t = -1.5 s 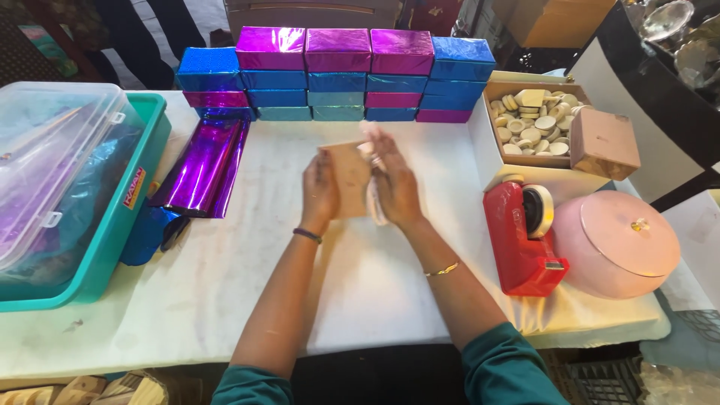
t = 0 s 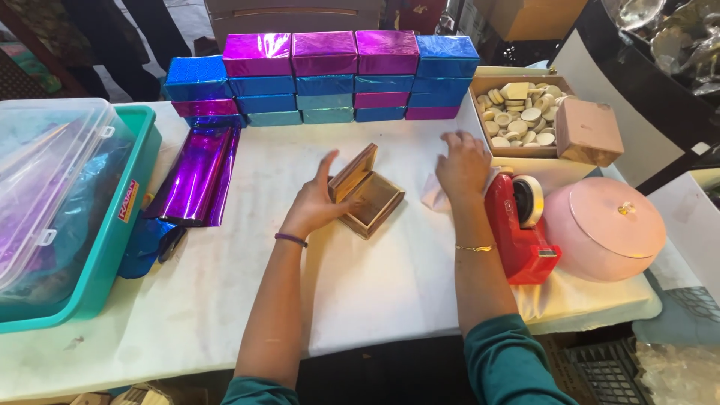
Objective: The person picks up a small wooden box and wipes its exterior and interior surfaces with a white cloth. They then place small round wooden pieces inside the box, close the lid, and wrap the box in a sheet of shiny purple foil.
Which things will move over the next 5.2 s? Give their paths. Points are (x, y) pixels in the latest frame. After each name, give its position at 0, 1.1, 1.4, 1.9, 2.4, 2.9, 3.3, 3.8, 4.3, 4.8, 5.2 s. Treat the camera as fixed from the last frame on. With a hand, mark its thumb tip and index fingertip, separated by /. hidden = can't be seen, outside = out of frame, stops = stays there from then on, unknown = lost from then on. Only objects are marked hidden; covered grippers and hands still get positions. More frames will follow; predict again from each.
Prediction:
small round wooden piece: hidden hidden (527, 105) (486, 106) (353, 196) (354, 197) (360, 202) (359, 205) stops
small round wooden piece: hidden hidden hidden hidden hidden (380, 178) (426, 138) (544, 96) hidden hidden hidden
left hand: (352, 195)/(334, 152) (340, 174)/(336, 173) (343, 175)/(338, 175) (343, 173)/(339, 174) (347, 171)/(343, 167) (360, 201)/(322, 149) (360, 205)/(325, 151) (360, 208)/(324, 153) (359, 214)/(321, 156) (359, 208)/(320, 155) (355, 206)/(322, 154)
right hand: (445, 161)/(443, 145) (505, 135)/(511, 126) (513, 128)/(517, 102) (479, 122)/(476, 108) (371, 195)/(352, 182) (388, 181)/(379, 168) (428, 139)/(426, 128) (550, 106)/(539, 96) (528, 128)/(521, 124) (516, 136)/(506, 116) (473, 108)/(472, 96)

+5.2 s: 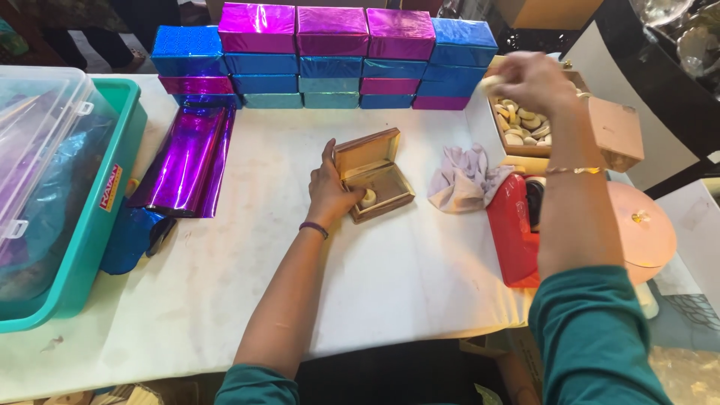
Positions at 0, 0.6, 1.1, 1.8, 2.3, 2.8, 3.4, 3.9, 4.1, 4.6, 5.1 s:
small hinged wooden box: (375, 179) (373, 175) (378, 176) (377, 188) (371, 187) (361, 183) (404, 184) stops
small round wooden piece: (491, 84) (383, 186) (382, 189) hidden hidden hidden hidden hidden hidden hidden hidden
stack of purple foil sheets: (187, 161) (187, 161) (187, 161) (187, 161) (187, 161) (187, 161) (187, 161) (187, 161) (215, 137) (206, 140) (202, 139)
left hand: (364, 195)/(331, 140) (365, 191)/(331, 136) (344, 158)/(339, 138) (317, 141)/(327, 135) (315, 144)/(302, 133) (365, 212)/(352, 145) (291, 145)/(274, 126) (187, 151)/(169, 147) (200, 151)/(181, 146) (204, 158)/(194, 156) (195, 153)/(189, 152)
right hand: (491, 96)/(491, 83) (387, 184)/(379, 180) (405, 147)/(403, 141) (367, 180)/(373, 149) (359, 175)/(372, 134) (365, 169)/(374, 141) (401, 140)/(399, 135) (400, 140)/(399, 136) (400, 141)/(399, 138) (401, 144)/(401, 142) (400, 147)/(400, 144)

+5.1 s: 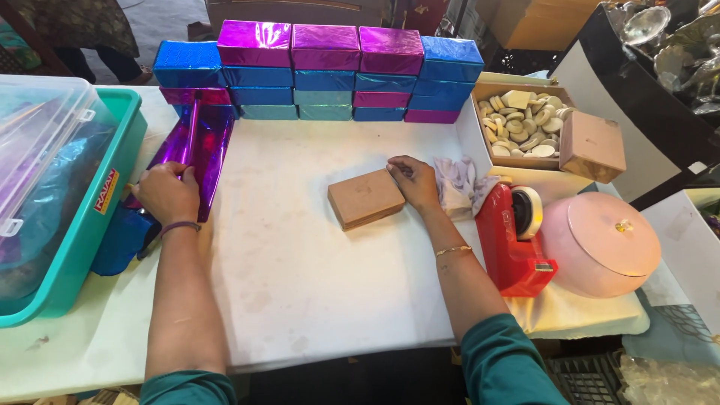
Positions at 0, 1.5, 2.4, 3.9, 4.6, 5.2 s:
stack of purple foil sheets: (191, 158) (333, 199) (334, 202) (285, 223) (291, 201) (206, 164)
single purple foil sheet with silver back: hidden hidden (285, 158) (289, 174) (394, 138) (395, 149)
left hand: (190, 168)/(184, 168) (327, 182)/(312, 174) (259, 153)/(258, 153) (324, 183)/(321, 173) (307, 197)/(295, 191) (161, 141)/(152, 129)
right hand: (389, 166)/(389, 163) (377, 168)/(384, 148) (377, 167)/(396, 138) (346, 215)/(351, 151) (457, 149)/(462, 146) (446, 155)/(448, 142)

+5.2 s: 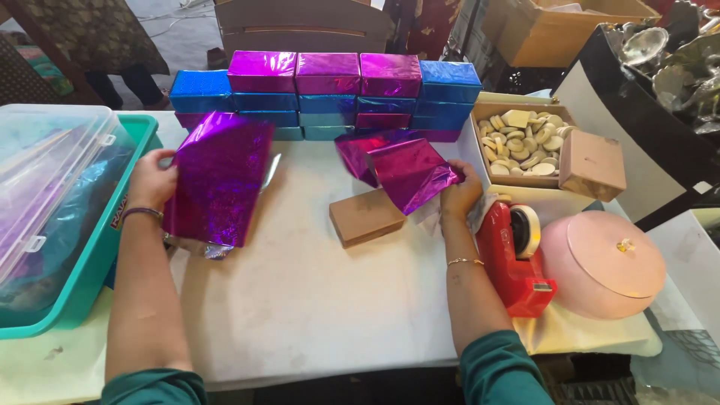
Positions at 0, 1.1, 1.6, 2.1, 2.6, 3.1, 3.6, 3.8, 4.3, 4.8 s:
small hinged wooden box: (367, 217) (367, 217) (367, 217) (351, 219) (387, 184) (325, 198) (351, 194) (352, 197) (354, 214) (357, 218)
stack of purple foil sheets: (219, 182) (187, 195) stops
single purple foil sheet with silver back: (399, 166) (356, 198) (324, 208) (292, 190) (303, 196) (340, 214) (358, 212) (360, 217) (356, 223) (353, 205)
left hand: (179, 161)/(172, 150) (303, 197)/(310, 177) (264, 183)/(264, 187) (289, 193)/(287, 174) (320, 218)/(326, 190) (363, 233)/(356, 206) (314, 233)/(316, 203) (326, 246)/(325, 221) (336, 208)/(348, 197) (325, 209)/(325, 202)
right hand: (449, 173)/(451, 160) (403, 181)/(397, 171) (411, 167)/(408, 164) (389, 241)/(381, 175) (405, 217)/(414, 174) (343, 231)/(358, 179) (359, 223)/(382, 180) (360, 224)/(382, 179) (369, 237)/(376, 191) (383, 229)/(374, 196)

